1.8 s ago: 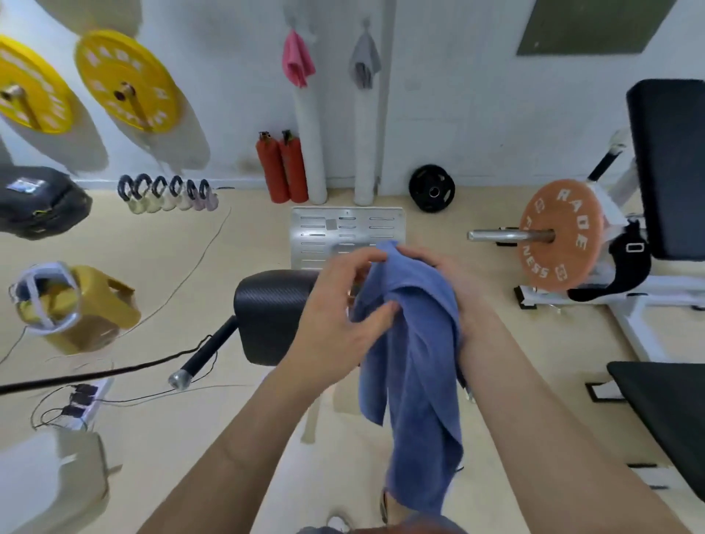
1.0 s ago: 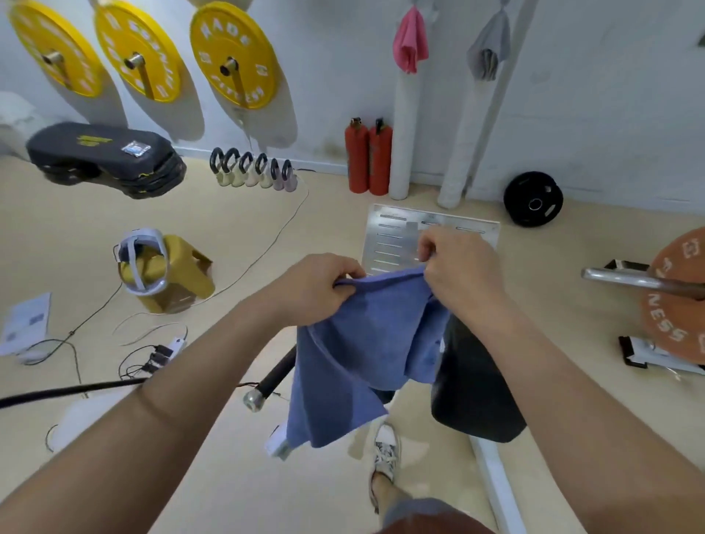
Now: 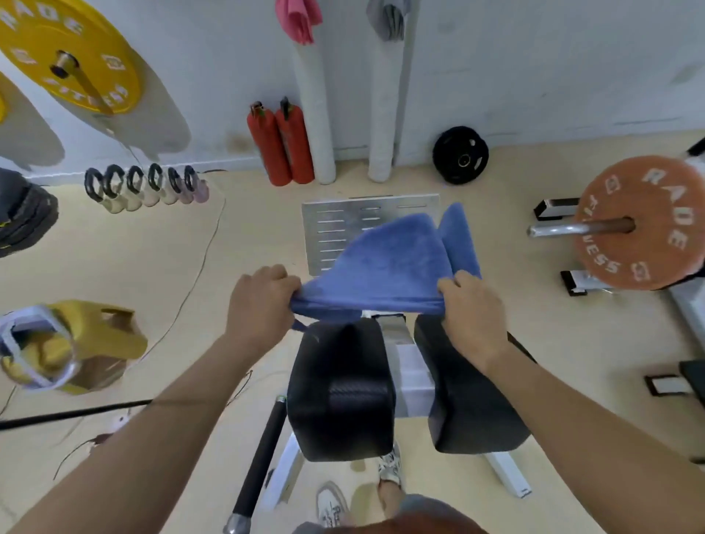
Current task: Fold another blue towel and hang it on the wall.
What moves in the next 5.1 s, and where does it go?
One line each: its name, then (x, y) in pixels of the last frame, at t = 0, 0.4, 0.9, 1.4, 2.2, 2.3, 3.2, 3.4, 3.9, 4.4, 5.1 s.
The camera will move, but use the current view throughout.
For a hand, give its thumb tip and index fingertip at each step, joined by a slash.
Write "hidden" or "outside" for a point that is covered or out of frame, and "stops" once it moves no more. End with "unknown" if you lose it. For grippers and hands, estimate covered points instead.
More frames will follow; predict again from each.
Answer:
blue towel: (391, 270) (386, 347) (370, 299) (406, 345) (419, 337) (414, 334) (402, 331) (404, 326) (400, 332) (371, 281) (386, 237)
left hand: (287, 327)/(285, 310) (260, 369)/(271, 365) (238, 305)/(243, 292) (334, 366)/(338, 375) (336, 320)/(336, 318) (333, 295)/(329, 283) (398, 282)/(408, 272) (395, 273)/(410, 267) (397, 267)/(397, 263) (265, 199)/(270, 198) (291, 223)/(298, 204)
right hand: (453, 313)/(447, 303) (494, 395)/(478, 367) (517, 320)/(510, 323) (513, 389)/(501, 377) (488, 332)/(489, 344) (492, 305)/(487, 304) (405, 278)/(391, 287) (402, 274)/(398, 300) (406, 269)/(401, 295) (504, 287)/(488, 274) (533, 194)/(519, 187)

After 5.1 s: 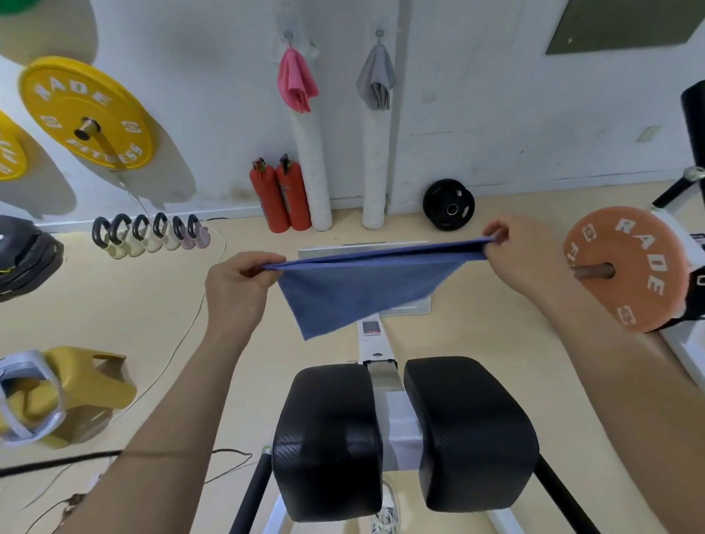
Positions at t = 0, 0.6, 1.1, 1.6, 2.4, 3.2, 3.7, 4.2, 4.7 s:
blue towel: (363, 284) (381, 414) (380, 419) (386, 421) (394, 429) (401, 429) (390, 392) (366, 314) (328, 378)
left hand: (276, 272)/(282, 256) (304, 474)/(308, 461) (312, 463)/(307, 471) (307, 497)/(315, 468) (363, 396)/(376, 392) (373, 387)/(383, 360) (349, 367)/(359, 363) (321, 280)/(323, 265) (282, 428)/(294, 414)
right hand: (495, 245)/(484, 238) (482, 449)/(472, 444) (463, 457)/(468, 452) (469, 455)/(467, 454) (392, 392)/(381, 382) (383, 378)/(372, 373) (450, 395)/(434, 380) (417, 279)/(410, 269) (373, 419)/(362, 411)

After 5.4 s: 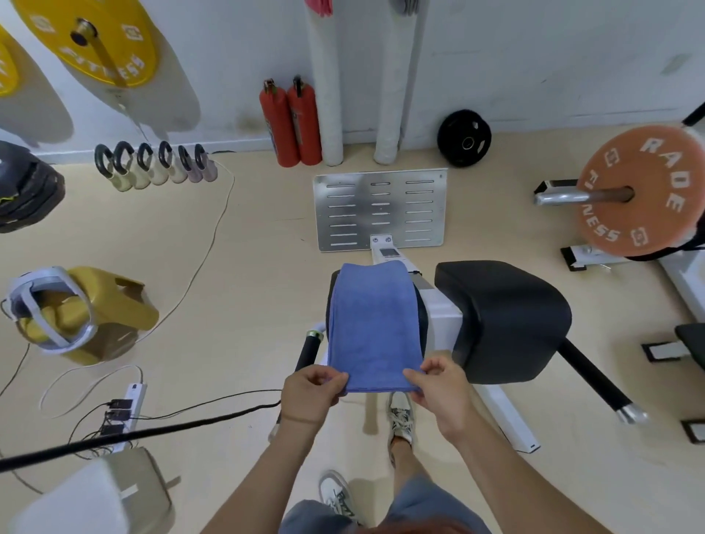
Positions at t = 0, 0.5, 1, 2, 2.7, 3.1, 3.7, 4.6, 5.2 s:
blue towel: (374, 327) (370, 350) (373, 321) (373, 316) (382, 316) (392, 316) (348, 279) outside outside
left hand: (343, 377)/(339, 382) (333, 429)/(348, 398) (341, 342)/(345, 350) (349, 285)/(344, 282) (361, 307)/(377, 274) (377, 294)/(384, 268) (352, 289)/(346, 276) outside outside
right hand: (406, 372)/(420, 372) (401, 408)/(392, 389) (412, 356)/(407, 356) (402, 284)/(406, 297) (392, 303)/(389, 296) (393, 301)/(388, 291) (351, 278)/(345, 239) outside outside

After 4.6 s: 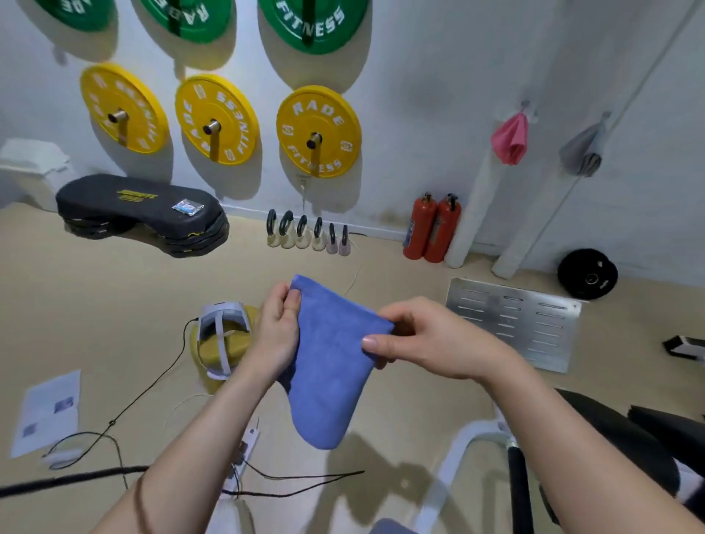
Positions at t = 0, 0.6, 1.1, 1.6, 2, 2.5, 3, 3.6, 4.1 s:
blue towel: (328, 358) (378, 219) (460, 136) (503, 86) (525, 87) (633, 48) outside outside outside
left hand: (296, 288)/(306, 299) (348, 183)/(355, 166) (434, 120)/(445, 106) (499, 56)/(501, 57) (543, 56)/(539, 66) (652, 11)/(662, 6) outside outside outside
right hand: (362, 340)/(374, 354) (402, 179)/(413, 181) (477, 94)/(472, 103) (498, 66)/(504, 66) (543, 68)/(540, 77) (667, 14)/(645, 29) outside outside outside

